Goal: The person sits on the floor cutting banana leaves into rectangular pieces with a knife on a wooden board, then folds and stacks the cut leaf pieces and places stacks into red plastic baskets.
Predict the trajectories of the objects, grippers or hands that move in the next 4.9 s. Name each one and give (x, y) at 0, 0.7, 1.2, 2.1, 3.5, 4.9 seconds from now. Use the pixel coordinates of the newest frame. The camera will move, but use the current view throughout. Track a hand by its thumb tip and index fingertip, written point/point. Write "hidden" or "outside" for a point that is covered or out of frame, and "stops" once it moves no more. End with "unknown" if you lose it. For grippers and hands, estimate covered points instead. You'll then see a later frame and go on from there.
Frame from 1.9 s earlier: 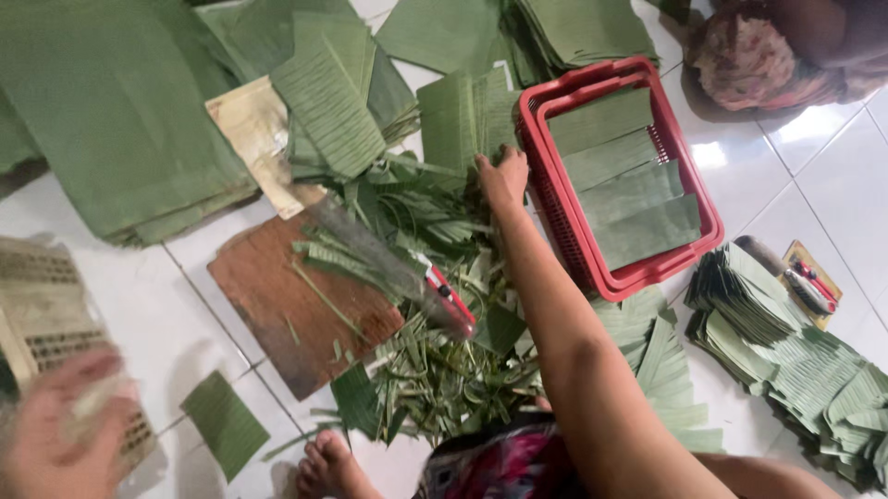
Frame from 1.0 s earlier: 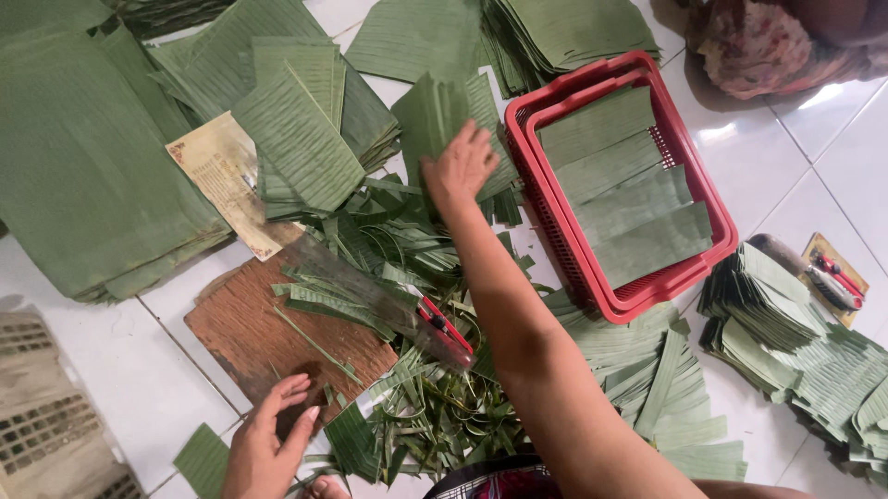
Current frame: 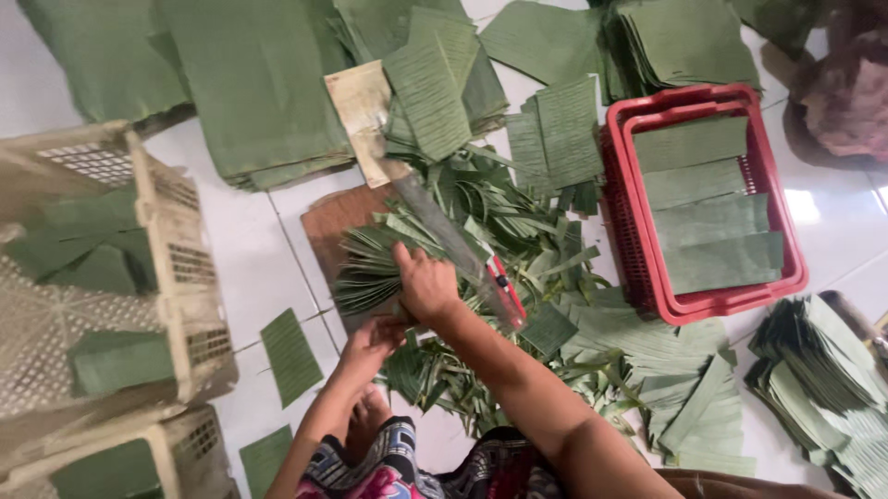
stack of cut banana leaf pieces: (377, 266) (343, 282) (338, 298) (350, 301) (326, 335) (336, 325)
left hand: (401, 327)/(403, 311) (330, 234)/(388, 246) (329, 259)/(368, 256) (337, 253)/(365, 237) (324, 290)/(357, 281) (327, 297)/(360, 286)
right hand: (410, 285)/(403, 248) (373, 269)/(359, 237) (338, 320)/(346, 241) (369, 287)/(373, 237) (425, 250)/(437, 202) (359, 317)/(347, 278)

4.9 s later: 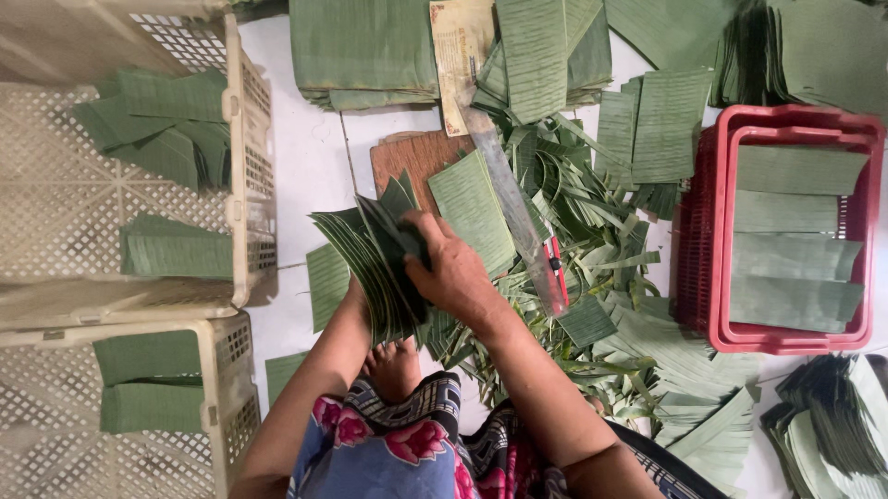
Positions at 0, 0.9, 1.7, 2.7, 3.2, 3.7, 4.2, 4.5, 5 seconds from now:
left hand: (370, 232)/(405, 230) (347, 222)/(382, 217) (357, 228)/(392, 225) (371, 233)/(406, 234) (365, 229)/(401, 226) (357, 230)/(393, 225) (326, 225)/(364, 214) (350, 213)/(390, 204) (364, 217)/(399, 206)
right hand: (409, 261)/(407, 218) (487, 196)/(490, 189) (399, 260)/(428, 227) (392, 267)/(406, 221) (390, 266)/(402, 239) (405, 250)/(413, 237) (482, 202)/(494, 187) (467, 204)/(472, 193) (427, 238)/(435, 193)

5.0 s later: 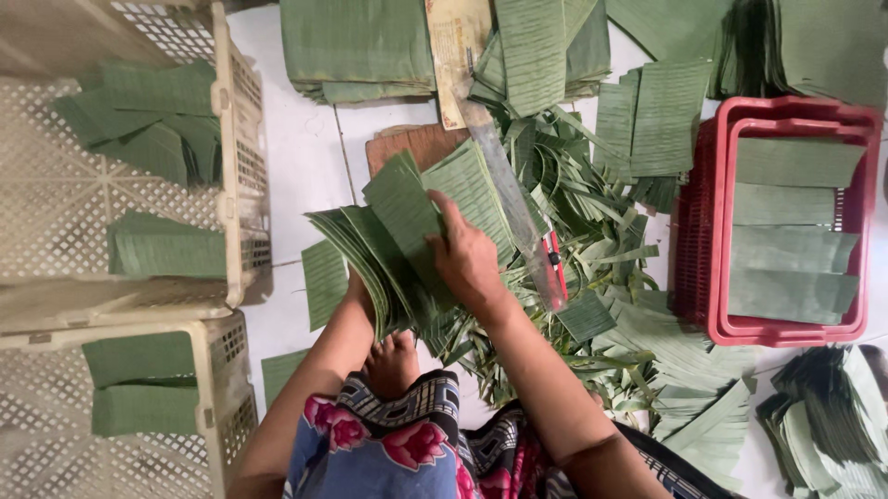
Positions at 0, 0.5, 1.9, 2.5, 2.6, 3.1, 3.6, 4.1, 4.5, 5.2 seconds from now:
stack of cut banana leaf pieces: (386, 261) (360, 264) (357, 328) (374, 339) (378, 337) (357, 249) (369, 254) (367, 253) (356, 270) (346, 280)
thin bunch of banana leaf pieces: (413, 222) (406, 222) (385, 199) (317, 175) stops
light green banana leaf piece: hidden hidden hidden hidden hidden hidden hidden hidden (420, 241) (460, 206)
left hand: (360, 215)/(396, 203) (368, 216)/(397, 207) (381, 303)/(403, 319) (366, 315)/(425, 321) (368, 301)/(426, 317) (376, 210)/(404, 208) (375, 212)/(409, 212) (372, 214)/(405, 214) (364, 221)/(397, 216) (335, 232)/(367, 222)
right hand: (425, 236)/(432, 189) (427, 229)/(429, 214) (419, 225)/(422, 210) (359, 184)/(372, 146) (385, 207)/(380, 190) unknown

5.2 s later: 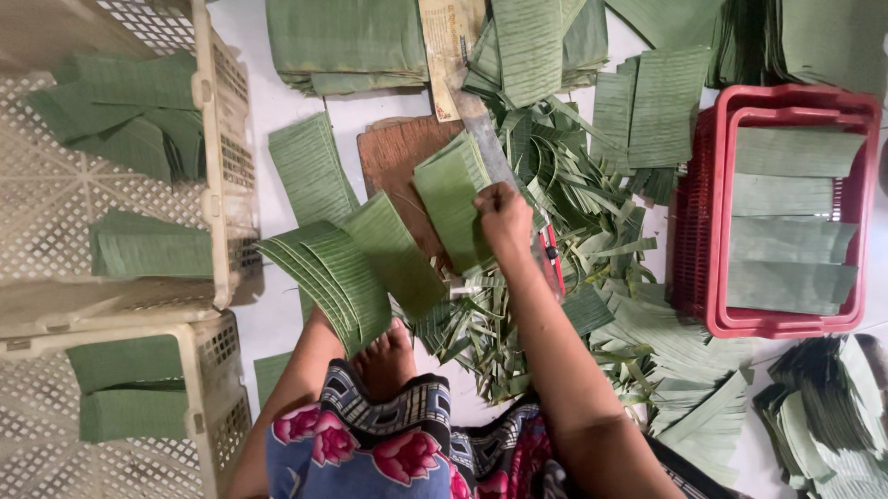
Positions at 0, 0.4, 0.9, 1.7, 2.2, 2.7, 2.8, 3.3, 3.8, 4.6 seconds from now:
stack of cut banana leaf pieces: (340, 277) (349, 270) (354, 260) (358, 264) (355, 261) (352, 272) (350, 274) hidden hidden hidden
grey-green banana leaf piece: hidden hidden hidden hidden hidden (391, 229) (390, 231) (460, 200) stops
left hand: (328, 229)/(360, 218) (347, 217)/(379, 204) (345, 230)/(380, 215) (385, 237)/(407, 221) (351, 230)/(387, 219) (348, 196)/(383, 185) (346, 201)/(380, 191) unknown
right hand: (476, 199)/(483, 196) (453, 207)/(458, 199) (378, 276)/(393, 215) (394, 251)/(392, 224) (395, 250)/(390, 232) (422, 226)/(430, 217) (424, 223)/(434, 220) (501, 206)/(511, 171) (534, 246)/(528, 186) (378, 274)/(380, 242)

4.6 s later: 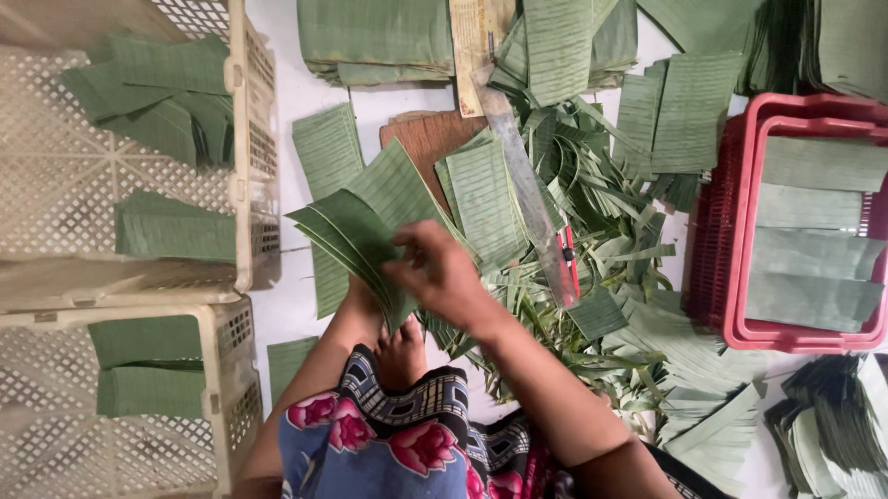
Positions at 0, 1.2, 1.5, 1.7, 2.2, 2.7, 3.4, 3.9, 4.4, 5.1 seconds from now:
stack of cut banana leaf pieces: hidden (373, 245) (372, 240) (367, 248) (380, 243) (369, 250) (382, 232) (385, 242) (404, 242) (357, 260)
wide ribbed banana leaf piece: hidden (397, 210) (393, 205) (421, 196) (527, 76) stops
right hand: (396, 268)/(399, 236) (428, 227)/(432, 214) (428, 223)/(436, 211) (457, 179)/(463, 169) (477, 120)/(477, 102) (412, 235)/(418, 209) (390, 260)/(397, 236) (472, 223)/(476, 177) (434, 237)/(440, 206) (384, 287)/(401, 228)

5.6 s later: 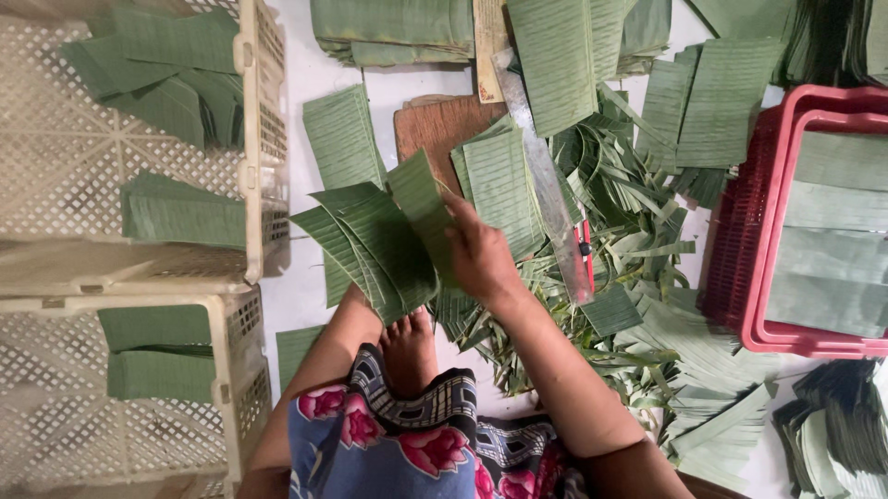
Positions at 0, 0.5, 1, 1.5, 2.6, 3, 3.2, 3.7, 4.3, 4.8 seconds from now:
stack of cut banana leaf pieces: (377, 247) (378, 248) (380, 244) (378, 239) (375, 247) (430, 300) (417, 295) (402, 249) (407, 243) (386, 199)
olive green banana leaf piece: hidden hidden hidden hidden (412, 210) (411, 199) (333, 246) (311, 267) stops
left hand: (375, 204)/(410, 187) (379, 214)/(413, 195) (430, 255)/(417, 219) (428, 249)/(414, 214) (424, 244)/(413, 211) (412, 375)/(434, 358) (415, 355)/(438, 347) (412, 215)/(432, 208) (380, 212)/(406, 197) (373, 188)/(355, 173)
right hand: (443, 232)/(444, 192) (431, 232)/(429, 191) (445, 224)/(447, 199) (398, 251)/(427, 208) (424, 236)/(428, 217) (427, 175)/(433, 146) (373, 214)/(378, 177) (414, 267)/(441, 218) (457, 232)/(446, 191) (428, 209)/(434, 173)

